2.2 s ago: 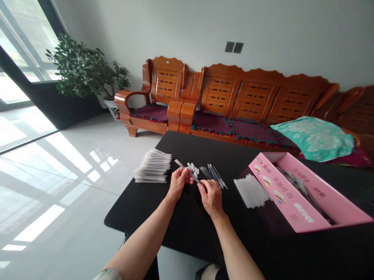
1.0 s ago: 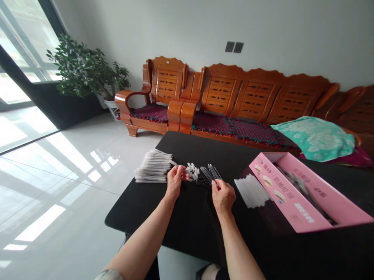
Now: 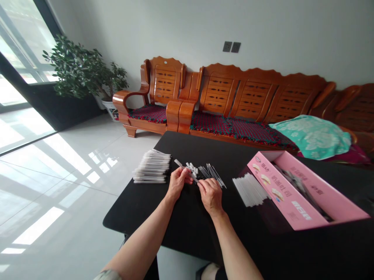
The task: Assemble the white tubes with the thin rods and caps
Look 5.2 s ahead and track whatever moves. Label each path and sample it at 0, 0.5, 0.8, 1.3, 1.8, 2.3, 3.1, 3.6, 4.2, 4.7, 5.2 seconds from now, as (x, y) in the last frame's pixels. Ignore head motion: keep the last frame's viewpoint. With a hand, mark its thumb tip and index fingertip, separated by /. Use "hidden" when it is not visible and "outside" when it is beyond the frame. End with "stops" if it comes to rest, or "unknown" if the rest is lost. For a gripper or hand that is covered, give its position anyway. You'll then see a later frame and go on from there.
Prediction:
white plastic tube: (186, 170) (177, 168) (191, 173) (199, 186) (196, 181) (237, 180) (240, 189) hidden hidden hidden hidden
white plastic tube: hidden hidden hidden hidden hidden hidden hidden hidden (148, 184) (150, 187) (171, 178)
thin dark rod: hidden hidden hidden hidden hidden hidden hidden (218, 180) (219, 179) (219, 178) (211, 174)
left hand: (187, 168)/(190, 171) (177, 164)/(180, 165) (192, 172)/(195, 171) (192, 172)/(196, 173) (185, 167)/(188, 168) (187, 169)/(184, 167) (188, 175)/(188, 166) (185, 175)/(186, 171) (159, 184)/(161, 182) (166, 186)/(168, 187) (183, 179)/(187, 179)
right hand: (201, 183)/(199, 184) (224, 181)/(221, 183) (212, 180)/(209, 175) (201, 183)/(194, 185) (199, 183)/(195, 184) (236, 181)/(235, 177) (236, 182)/(235, 180) (224, 180)/(222, 180) (224, 180)/(222, 180) (223, 180)/(221, 179) (215, 181)/(212, 180)

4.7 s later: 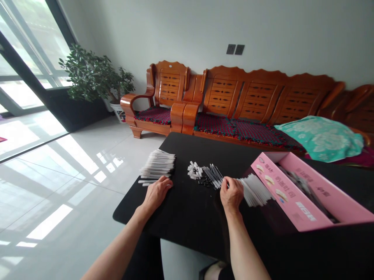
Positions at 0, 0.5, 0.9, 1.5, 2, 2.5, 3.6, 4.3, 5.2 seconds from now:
white plastic tube: (155, 184) (176, 177) (190, 171) (191, 170) (191, 170) (191, 170) (186, 168) stops
thin dark rod: (222, 178) (214, 174) (204, 178) hidden hidden hidden hidden hidden hidden
left hand: (171, 184)/(173, 186) (187, 177)/(191, 178) (201, 179)/(206, 179) (192, 168)/(196, 171) (193, 168)/(195, 172) (193, 168)/(195, 172) (190, 166)/(193, 170) (191, 167)/(194, 170) (190, 168)/(191, 166)
right hand: (226, 179)/(224, 179) (218, 180)/(215, 179) (206, 182)/(203, 183) (204, 183)/(202, 180) (205, 183)/(203, 184) (204, 182)/(204, 180) (206, 183)/(205, 184) (210, 181)/(207, 178) (265, 199)/(264, 196)

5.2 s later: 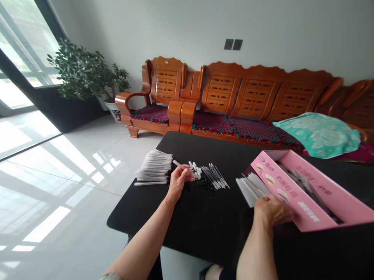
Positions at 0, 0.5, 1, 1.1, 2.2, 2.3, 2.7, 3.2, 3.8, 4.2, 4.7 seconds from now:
white plastic tube: (182, 168) (195, 174) (200, 184) (200, 184) (200, 186) (202, 189) (201, 187) (200, 185) (201, 187) (203, 181) (255, 188)
left hand: (188, 169)/(189, 167) (199, 177)/(199, 175) (194, 173)/(198, 171) (195, 173)/(197, 172) (194, 173)/(196, 174) (195, 174)/(198, 176) (195, 174)/(197, 176) (195, 174)/(197, 176) (196, 174)/(198, 176) (187, 168)/(189, 169) (189, 174)/(189, 173)
right hand: (266, 198)/(264, 196) (204, 181)/(201, 175) (204, 183)/(197, 187) (203, 183)/(198, 188) (202, 184)/(195, 188) (202, 185)/(194, 190) (202, 184)/(195, 189) (200, 184)/(194, 188) (201, 184)/(195, 189) (204, 184)/(201, 185) (256, 186)/(256, 183)

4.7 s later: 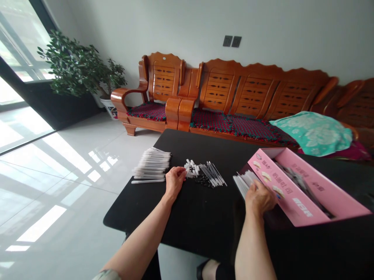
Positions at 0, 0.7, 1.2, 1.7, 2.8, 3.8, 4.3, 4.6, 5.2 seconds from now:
white plastic tube: (251, 185) (258, 194) stops
white plastic tube: (148, 181) (148, 181) (147, 182) (149, 186) (194, 166) (185, 169) stops
thin dark rod: hidden (239, 176) (240, 176) (240, 176) (204, 176) hidden hidden hidden hidden
left hand: (186, 172)/(187, 171) (180, 173)/(181, 172) (157, 185)/(159, 182) (160, 185)/(162, 182) (189, 169)/(189, 171) stops
right hand: (253, 183)/(253, 180) (230, 178)/(227, 175) (231, 178)/(230, 176) (230, 178)/(228, 176) (207, 180)/(203, 179) (200, 181)/(199, 180) stops

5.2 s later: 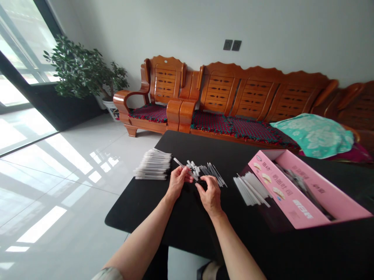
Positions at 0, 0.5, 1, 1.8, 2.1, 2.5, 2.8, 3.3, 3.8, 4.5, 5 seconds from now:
white plastic tube: (186, 170) (184, 169) (180, 167) (178, 166) (193, 174) (195, 177) (199, 183) stops
left hand: (188, 167)/(190, 171) (187, 167)/(188, 170) (185, 166)/(187, 168) (185, 166)/(188, 167) (195, 174)/(195, 173) (187, 168)/(191, 166) (194, 174)/(198, 171) (190, 171)/(192, 171) (193, 173)/(194, 174) (192, 172)/(194, 173) (194, 173)/(195, 175)
right hand: (198, 182)/(200, 179) (201, 183)/(200, 184) (208, 180)/(207, 181) (226, 181)/(223, 184) (212, 179)/(210, 173) (201, 184)/(197, 181) (200, 183)/(194, 187) (197, 183)/(194, 185) (200, 183)/(195, 190) (197, 184)/(193, 185) (199, 184)/(194, 188)

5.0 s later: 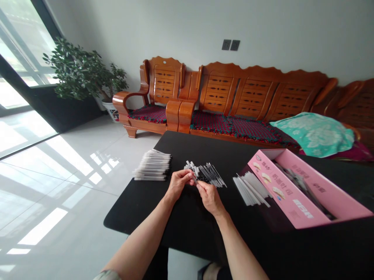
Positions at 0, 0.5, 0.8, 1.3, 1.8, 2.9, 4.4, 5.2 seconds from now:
white plastic tube: (198, 183) (200, 185) (206, 178) (237, 185) (243, 186) hidden hidden hidden
right hand: (198, 184)/(194, 189) (201, 184)/(194, 190) (206, 180)/(202, 176) (236, 185)/(235, 184) (241, 182)/(240, 181) (239, 167)/(239, 168) (234, 170)/(234, 169) (254, 191)/(258, 189)

